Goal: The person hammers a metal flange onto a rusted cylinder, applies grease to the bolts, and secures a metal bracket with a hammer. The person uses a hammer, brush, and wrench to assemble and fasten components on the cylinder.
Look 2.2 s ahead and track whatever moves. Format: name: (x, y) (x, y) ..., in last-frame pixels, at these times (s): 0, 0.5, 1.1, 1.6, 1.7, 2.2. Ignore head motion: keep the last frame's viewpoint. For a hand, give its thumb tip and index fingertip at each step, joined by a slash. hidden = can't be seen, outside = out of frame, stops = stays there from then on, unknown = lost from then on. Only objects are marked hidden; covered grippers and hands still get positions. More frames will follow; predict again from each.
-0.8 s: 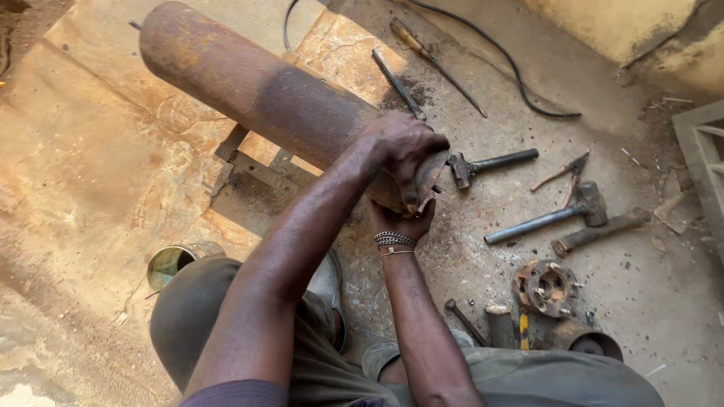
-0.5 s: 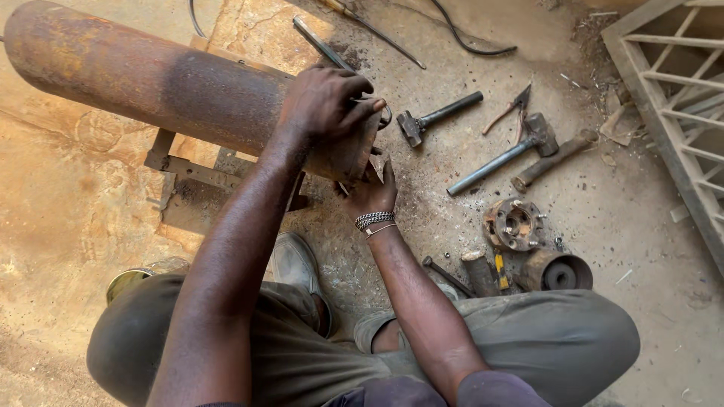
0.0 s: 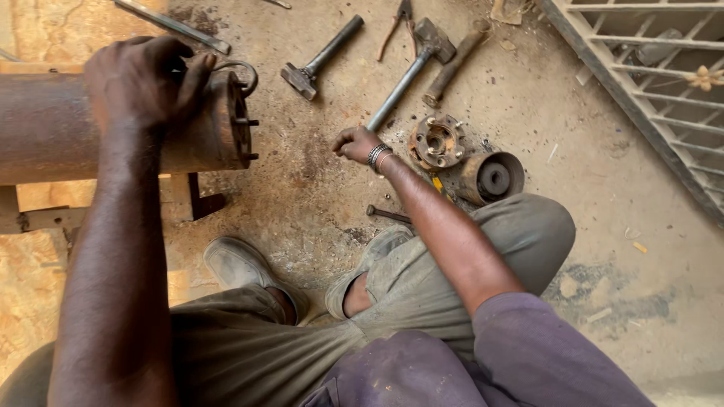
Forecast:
large rusted metal cylinder: (68, 127) (159, 135) (9, 124) outside outside (5, 149)
short sledgehammer with dark metal handle: (317, 63) (317, 63) (314, 62) outside outside (285, 91)
left hand: (204, 58)/(179, 60) (196, 71)/(180, 43) (141, 83)/(134, 80) (127, 90)/(106, 56) (134, 94)/(115, 58) (149, 100)/(143, 84)
right hand: (331, 144)/(325, 143) (423, 140)/(424, 128) (323, 68)/(299, 43) outside (242, 1)/(255, 13) (281, 104)/(295, 91)

